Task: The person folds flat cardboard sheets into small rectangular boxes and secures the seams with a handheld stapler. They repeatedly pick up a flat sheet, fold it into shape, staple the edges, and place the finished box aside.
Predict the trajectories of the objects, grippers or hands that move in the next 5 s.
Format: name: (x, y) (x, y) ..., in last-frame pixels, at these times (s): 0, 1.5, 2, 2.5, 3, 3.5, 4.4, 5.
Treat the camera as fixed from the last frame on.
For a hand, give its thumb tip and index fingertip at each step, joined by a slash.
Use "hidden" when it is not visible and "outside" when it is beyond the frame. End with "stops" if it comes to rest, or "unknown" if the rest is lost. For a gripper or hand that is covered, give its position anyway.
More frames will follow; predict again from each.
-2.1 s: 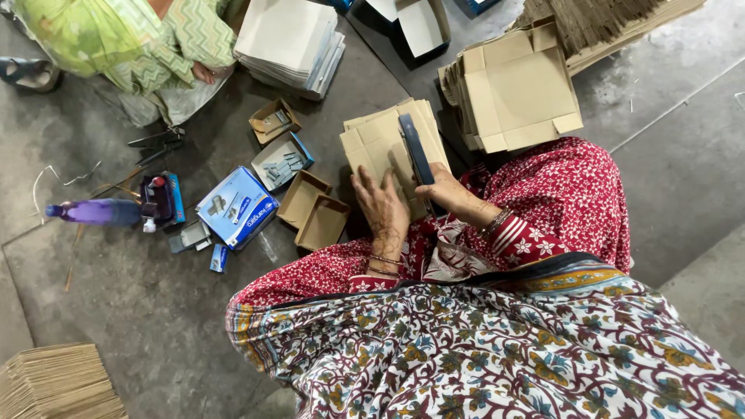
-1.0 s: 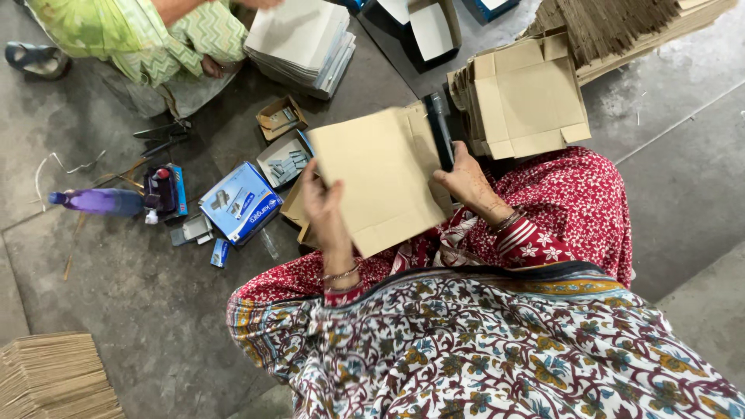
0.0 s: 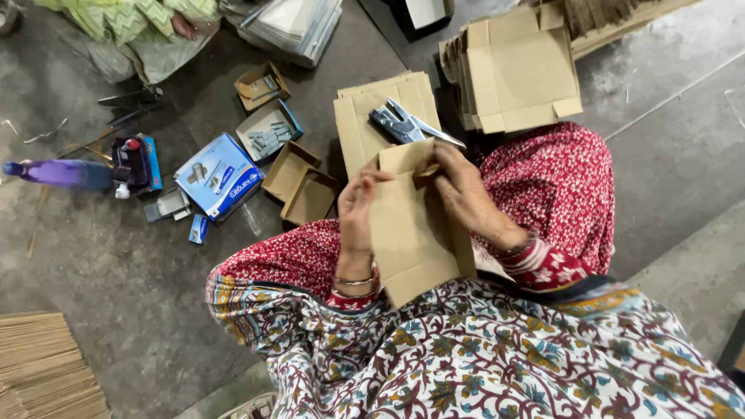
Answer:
metal plier stapler: (405, 125) (419, 199) (416, 176) (422, 182) (427, 181) (424, 178) (413, 186) (366, 87)
brown foldable cardboard box: (419, 223) (343, 186) (350, 183) (367, 183) (368, 180) (378, 179) (363, 156) (383, 147)
left hand: (366, 178)/(386, 178) (323, 198)/(339, 155) (351, 207)/(356, 161) (376, 219)/(374, 169) (381, 222)/(375, 170) (393, 218)/(382, 170) (377, 191)/(364, 145) (348, 209)/(306, 131)
right hand: (441, 180)/(424, 166) (461, 236)/(421, 237) (451, 217)/(416, 209) (457, 233)/(425, 219) (459, 230)/(425, 214) (438, 234)/(429, 224) (441, 245)/(421, 216) (425, 116)/(414, 116)

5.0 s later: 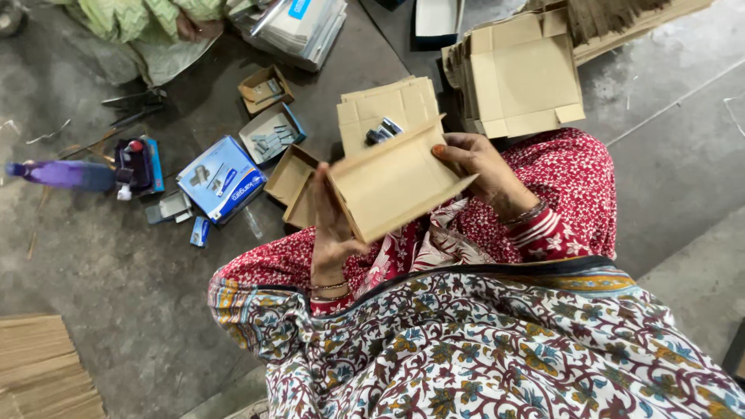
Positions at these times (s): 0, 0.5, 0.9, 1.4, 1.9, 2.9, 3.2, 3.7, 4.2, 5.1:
metal plier stapler: (384, 132) (384, 132) (384, 132) (384, 132) (389, 141) (415, 211) (419, 212) (415, 216) (412, 237) (399, 130)
brown foldable cardboard box: (398, 180) (441, 224) (422, 210) (422, 221) (356, 207) (347, 212) (349, 213) (361, 210) (355, 207) (263, 186)
brown foldable cardboard box: (384, 114) (384, 114) (384, 114) (384, 114) (384, 114) (384, 114) (384, 114) (384, 114) (384, 114) (367, 139)
left hand: (363, 253)/(317, 167) (413, 205)/(419, 172) (388, 199)/(402, 170) (379, 188)/(399, 163) (298, 180)/(333, 159) (355, 228)/(359, 190) (363, 233)/(363, 193) (384, 243)/(372, 200) (374, 237)/(369, 191) (359, 166)/(331, 143)
right hand: (441, 144)/(429, 143) (458, 181)/(428, 173) (450, 184)/(443, 146) (425, 178)/(425, 171) (412, 179)/(414, 128) (453, 252)/(420, 247) (452, 253)/(420, 246) (435, 269)/(424, 259) (438, 290)/(418, 273) (414, 162)/(380, 141)

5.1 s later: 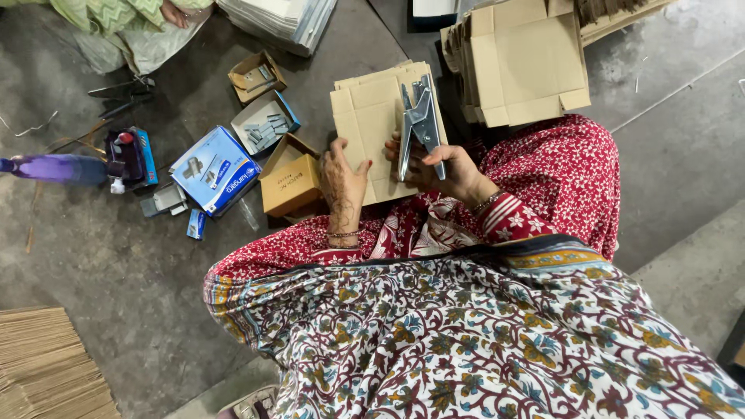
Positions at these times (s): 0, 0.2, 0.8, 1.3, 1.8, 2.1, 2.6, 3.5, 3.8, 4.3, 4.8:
metal plier stapler: (419, 128) (426, 121) (405, 125) (384, 129) (384, 129) (384, 129) (381, 135) (430, 215) stops
brown foldable cardboard box: (382, 134) (370, 139) (368, 172) (419, 220) (423, 233) (419, 233) (360, 216) (348, 210) (357, 207) (362, 209) (363, 211)
left hand: (372, 160)/(344, 136) (351, 151)/(318, 127) (332, 191)/(322, 163) (355, 180)/(356, 167) (386, 169)/(386, 155) (369, 180)/(379, 155) (301, 191)/(340, 160) (350, 233)/(360, 185) (370, 234)/(370, 186) (372, 242)/(369, 191) (372, 256)/(374, 201)
right hand: (431, 160)/(395, 136) (430, 161)/(407, 136) (458, 108)/(419, 105) (438, 153)/(434, 147) (405, 181)/(414, 156) (401, 175)/(408, 164) (401, 164)/(407, 115) (456, 251)/(421, 235) (452, 246)/(422, 235) (456, 256)/(427, 243) (454, 263)/(435, 246)

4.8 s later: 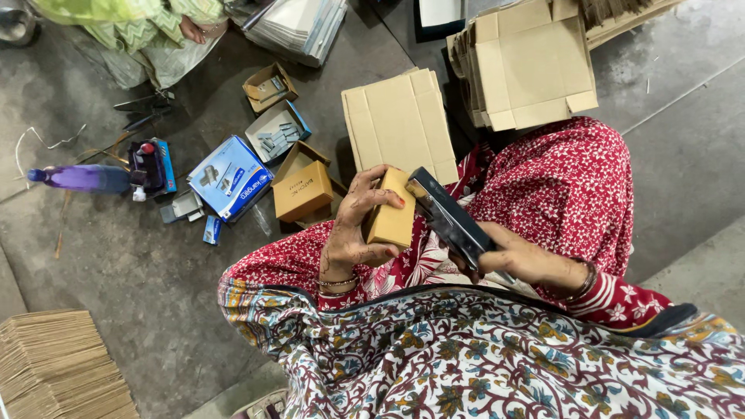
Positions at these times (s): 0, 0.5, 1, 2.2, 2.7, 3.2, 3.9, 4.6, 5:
metal plier stapler: (454, 220) (443, 248) (422, 173) (389, 154) (389, 154) (382, 160) (414, 274) (407, 272) (402, 271)
brown foldable cardboard box: (392, 211) (388, 207) (310, 174) (408, 224) (396, 238) (365, 242) (325, 264) (332, 265) (331, 264)
left hand: (397, 258)/(398, 202) (394, 238)/(396, 191) (326, 209)/(275, 161) (393, 205)/(397, 186) (389, 204)/(385, 176) (312, 215)/(347, 195) (299, 282)/(319, 232) (329, 301)/(334, 249) (338, 302)/(343, 250)
right hand: (480, 268)/(459, 251) (469, 300)/(437, 267) (432, 216)/(423, 170) (431, 205)/(421, 173) (401, 192)/(413, 185) (379, 179)/(384, 153) (446, 302)/(408, 291) (432, 302)/(406, 289) (426, 303)/(403, 288)

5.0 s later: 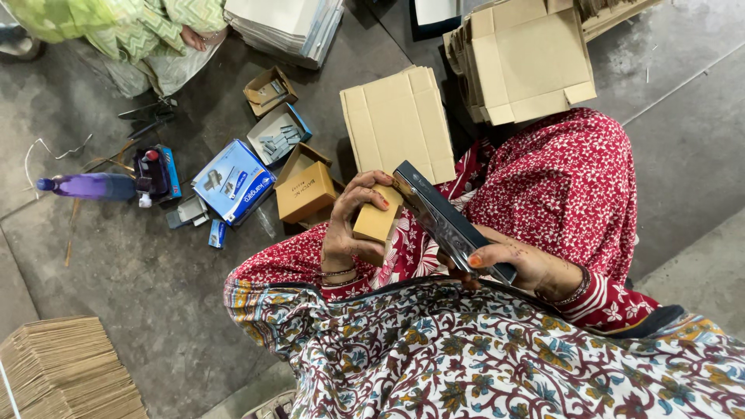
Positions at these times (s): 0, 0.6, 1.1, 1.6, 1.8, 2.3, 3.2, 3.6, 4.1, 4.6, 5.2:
metal plier stapler: (451, 222) (445, 220) (449, 231) (442, 240) (436, 237) (451, 132) (429, 124) (437, 108) (402, 107) stops
brown foldable cardboard box: (377, 216) (388, 211) (378, 197) (385, 195) (384, 193) (359, 199) (312, 209) stops
brown foldable cardboard box: (396, 125) (396, 125) (396, 125) (396, 125) (396, 125) (396, 125) (387, 133) (358, 133) (412, 174) (427, 204) (425, 209)
left hand: (383, 258)/(385, 207) (393, 256)/(399, 202) (397, 244)/(399, 191) (401, 246)/(405, 192) (403, 238)/(405, 187) (366, 182)/(345, 156) (382, 146)/(347, 120) (352, 149)/(341, 134) (374, 181)/(367, 156) (378, 175)/(396, 172) (384, 182)/(408, 144)
right hand: (474, 257)/(445, 249) (450, 272)/(444, 260) (480, 282)/(446, 237) (462, 293)/(450, 276) (448, 286)/(444, 275) (439, 180)/(444, 144) (425, 175)/(428, 144) (430, 159)/(434, 133) (456, 118)/(443, 106) (455, 165)/(433, 157) (416, 164)/(424, 156)

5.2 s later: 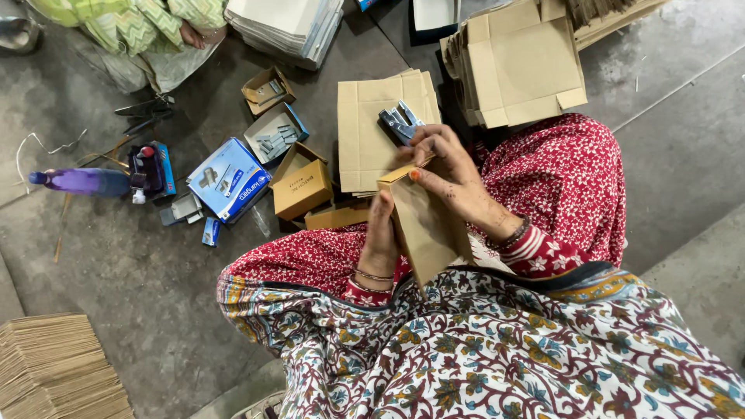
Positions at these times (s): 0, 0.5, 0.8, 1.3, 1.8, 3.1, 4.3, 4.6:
metal plier stapler: (402, 123) (408, 137) (436, 161) (436, 213) (428, 215) (391, 133) stops
brown foldable cardboard box: (425, 227) (366, 210) (336, 202) (355, 202) (369, 206) (388, 180) (397, 216) (412, 224)
left hand: (381, 192)/(406, 155) (310, 183)/(345, 156) (333, 215)/(346, 173) (382, 236)/(378, 188) (396, 247)/(389, 194) (368, 243)/(318, 166) (390, 189)/(387, 157) (379, 174)/(410, 163)
right hand: (413, 175)/(422, 167) (420, 173)/(427, 117) (454, 174)/(428, 186) (462, 250)/(428, 241) (441, 268)/(430, 259) (442, 136)/(431, 142) (405, 191)/(415, 179) (414, 167)/(418, 156)

